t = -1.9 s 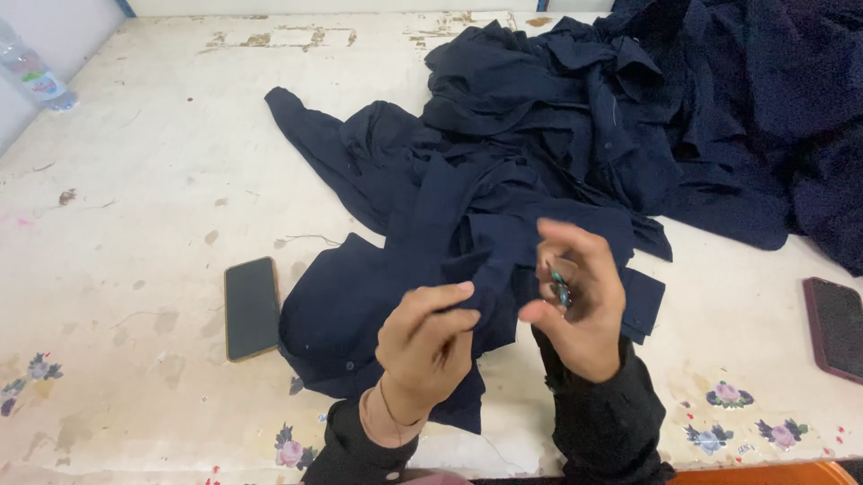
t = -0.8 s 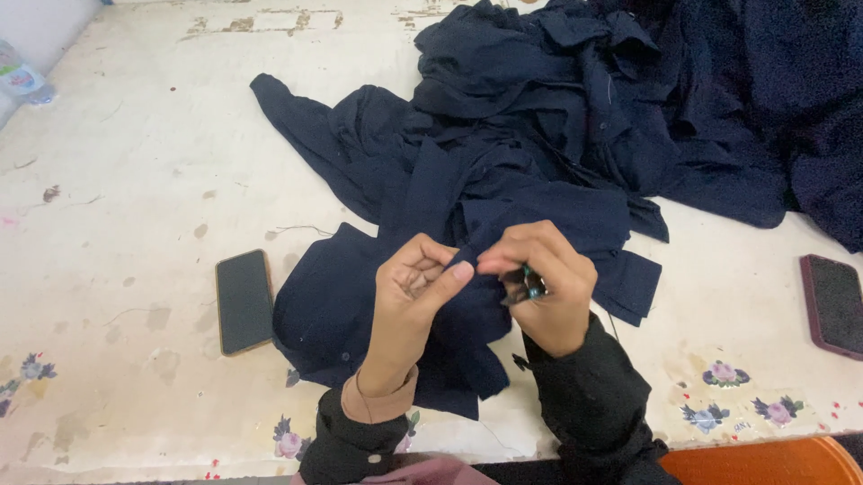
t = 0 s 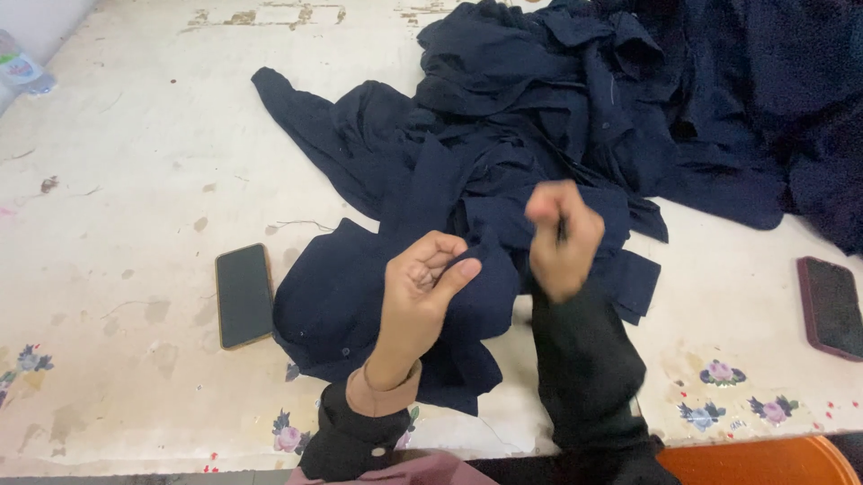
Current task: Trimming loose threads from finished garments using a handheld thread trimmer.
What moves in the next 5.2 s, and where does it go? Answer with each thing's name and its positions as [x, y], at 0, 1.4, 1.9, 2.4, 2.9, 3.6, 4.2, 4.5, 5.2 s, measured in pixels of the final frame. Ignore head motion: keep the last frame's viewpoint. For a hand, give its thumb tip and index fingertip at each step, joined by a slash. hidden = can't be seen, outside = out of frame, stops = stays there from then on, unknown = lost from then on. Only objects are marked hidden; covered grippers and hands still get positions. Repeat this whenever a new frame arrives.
teal-handled thread snips: [560, 232] [585, 273] [583, 263] [537, 269] [529, 275] [524, 280] [526, 250] [518, 249] [510, 329]
left hand: [477, 261]/[471, 264] [518, 297]/[514, 256] [514, 309]/[518, 301] [487, 288]/[496, 242] [496, 286]/[504, 234] [492, 288]/[502, 235] [479, 288]/[473, 212] [483, 309]/[467, 220] [437, 239]/[446, 209]
right hand: [542, 204]/[533, 228] [534, 253]/[517, 266] [538, 240]/[522, 253] [522, 270]/[511, 254] [497, 274]/[495, 269] [496, 278]/[494, 277] [518, 273]/[496, 225] [495, 267]/[464, 218] [481, 288]/[460, 282]

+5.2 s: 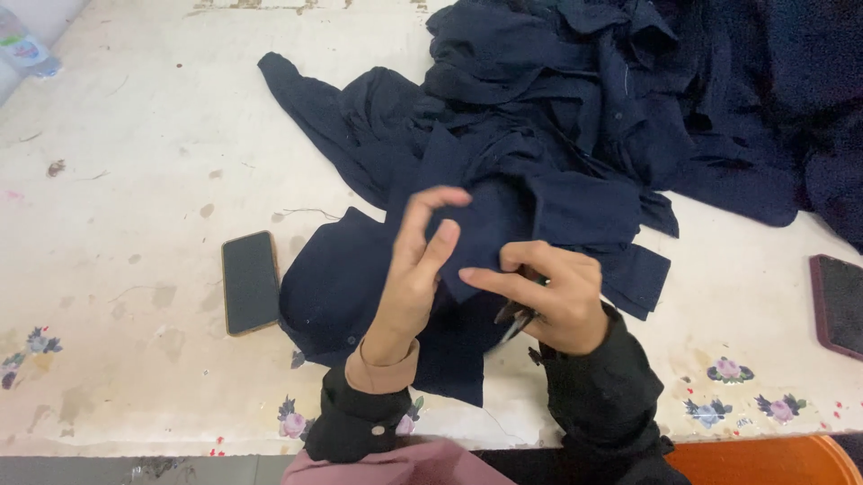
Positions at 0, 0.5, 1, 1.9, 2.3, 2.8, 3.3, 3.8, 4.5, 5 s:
teal-handled thread snips: [519, 314] [579, 213] [615, 223] [635, 228] [580, 197] [564, 199] [553, 260] [567, 245] [574, 258] [550, 256]
navy long-sleeved shirt: [415, 272] [425, 273] [447, 261] [439, 262] [437, 261] [435, 264] [424, 261] [420, 261] stops
left hand: [447, 222]/[457, 191] [473, 258]/[415, 160] [423, 248]/[448, 223] [473, 230]/[469, 230] [448, 240]/[487, 225] [496, 288]/[468, 217] [490, 255]/[492, 225] [501, 250]/[503, 245] [493, 246]/[509, 262] [473, 245]/[489, 265]
right hand: [490, 272]/[469, 266] [531, 191]/[537, 163] [614, 180]/[591, 205] [603, 210]/[588, 236] [536, 182]/[539, 190] [523, 187]/[529, 159] [496, 240]/[497, 233] [518, 232]/[512, 241] [513, 235]/[515, 243] [535, 260]/[526, 232]

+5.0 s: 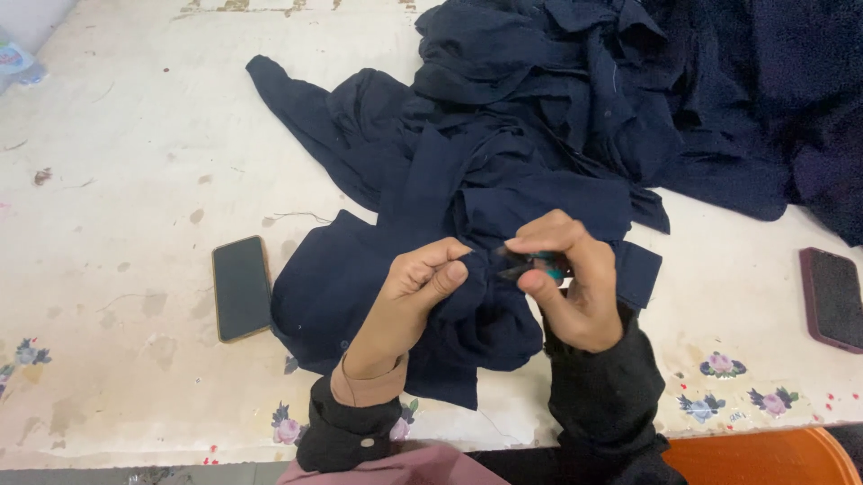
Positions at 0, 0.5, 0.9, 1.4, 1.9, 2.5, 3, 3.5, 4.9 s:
teal-handled thread snips: [537, 267] [548, 232] [529, 235] [590, 238] [579, 206] [544, 254] [584, 242] [575, 251] [599, 257]
navy long-sleeved shirt: [405, 276] [402, 277] [409, 278] [421, 276] [422, 268] [409, 274] [413, 272] [409, 276] [418, 283]
left hand: [460, 256]/[478, 275] [458, 257]/[476, 270] [424, 220]/[432, 208] [411, 275]/[423, 236] [401, 205]/[392, 210] [489, 253]/[481, 247] [439, 222]/[433, 236] [415, 217]/[436, 215] [463, 268]/[461, 260]
right hand: [522, 271]/[513, 242] [545, 240]/[519, 201] [479, 249]/[492, 233] [547, 258]/[560, 251] [526, 189]/[535, 172] [496, 218]/[488, 220] [532, 204]/[536, 178] [520, 213]/[516, 196] [531, 253]/[533, 242]

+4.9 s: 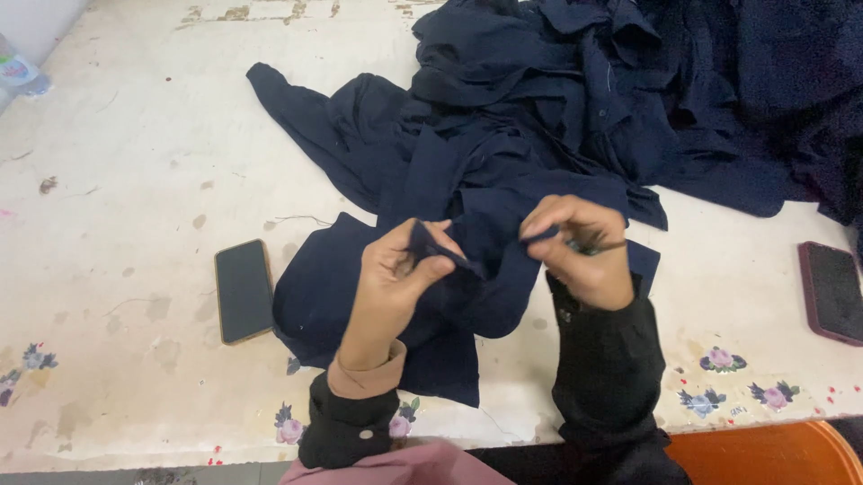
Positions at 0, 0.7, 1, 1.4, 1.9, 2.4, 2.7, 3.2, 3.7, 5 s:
teal-handled thread snips: [588, 247] [535, 274] [539, 275] [519, 273] [525, 242] [646, 216] [654, 241] [616, 239] [547, 230] [561, 333]
navy long-sleeved shirt: [413, 275] [410, 277] [406, 278] [415, 267] [401, 250] [396, 272] [384, 308] [386, 299] [380, 302] [396, 343]
left hand: [455, 259]/[453, 252] [459, 253]/[460, 261] [477, 266]/[466, 254] [468, 257]/[464, 250] [464, 242]/[461, 253] [358, 300]/[314, 267] [177, 348]/[88, 353] [281, 413]/[269, 380] [184, 450]/[171, 429] [155, 446]/[158, 413]
right hand: [522, 244]/[524, 234] [483, 247]/[475, 241] [482, 237]/[479, 239] [482, 239]/[468, 242] [474, 236]/[477, 248] [640, 173]/[631, 156] [597, 210]/[591, 200] [582, 213]/[579, 219] [519, 222]/[528, 218] [548, 345]/[542, 336]

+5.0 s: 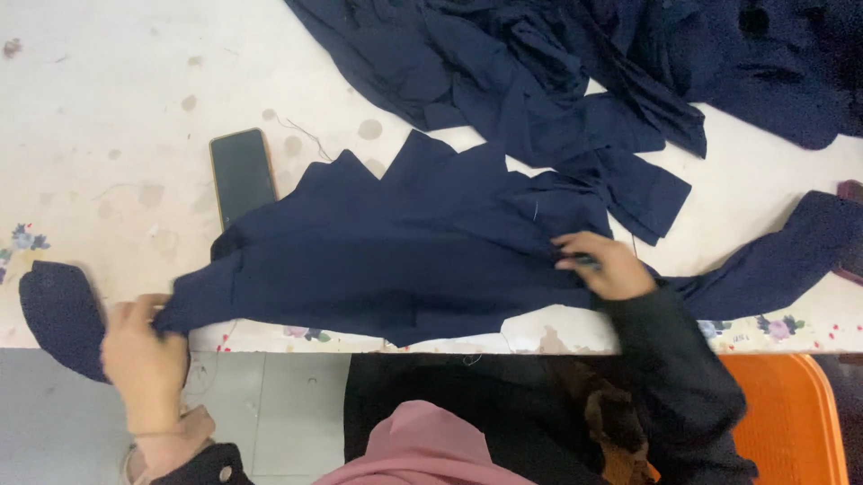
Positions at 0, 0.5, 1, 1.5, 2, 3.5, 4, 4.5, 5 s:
teal-handled thread snips: [583, 260] [808, 153] [799, 293] [612, 217] [627, 209] [627, 179] [618, 191] [637, 194] [592, 199]
navy long-sleeved shirt: [411, 256] [445, 225] [434, 194] [416, 207] [419, 199] [433, 153] [433, 163] [429, 177] [427, 180]
left hand: [166, 337]/[166, 306] [141, 94]/[135, 85] [149, 234]/[134, 196] [531, 256]/[525, 199] [551, 154]/[533, 143] [553, 175]/[543, 190] [550, 181]/[539, 200] [553, 174]/[525, 212] [551, 169]/[522, 206]
right hand: [566, 270]/[561, 261] [785, 149]/[776, 137] [769, 284]/[729, 257] [585, 216]/[584, 202] [604, 198]/[601, 185] [566, 150]/[557, 155] [563, 159]/[564, 169] [585, 153]/[575, 157] [561, 150]/[559, 159]

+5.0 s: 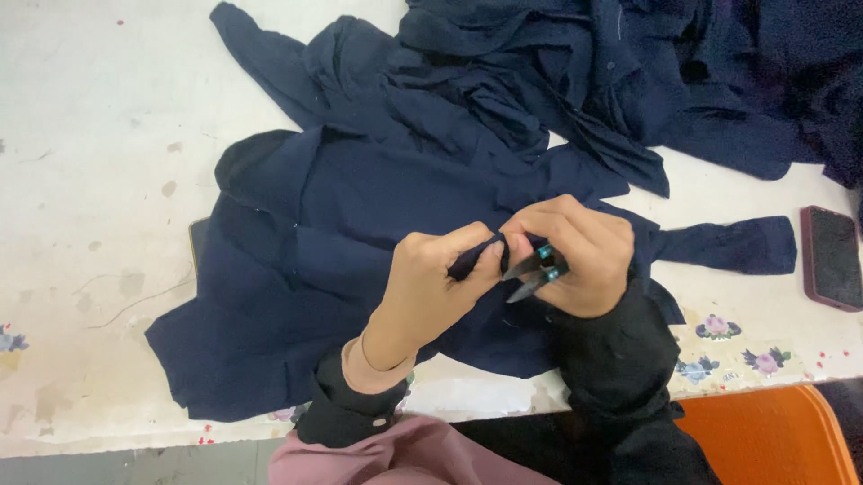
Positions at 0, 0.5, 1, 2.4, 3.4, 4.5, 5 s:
teal-handled thread snips: [539, 268] [582, 237] [617, 201] [640, 242] [526, 227] [521, 213] [516, 216]
navy long-sleeved shirt: [380, 261] [373, 267] [385, 261] [378, 265] [360, 267] [353, 245] [356, 247]
left hand: [499, 240]/[476, 276] [484, 227]/[489, 242] [478, 238]/[479, 212] [502, 235]/[499, 227] [484, 224]/[486, 218] [471, 215]/[483, 211] [474, 221]/[488, 219]
right hand: [505, 224]/[504, 231] [524, 208]/[510, 184] [562, 164]/[561, 159] [588, 210]/[582, 218] [506, 224]/[521, 189] [505, 214]/[520, 188] [502, 211]/[505, 194]

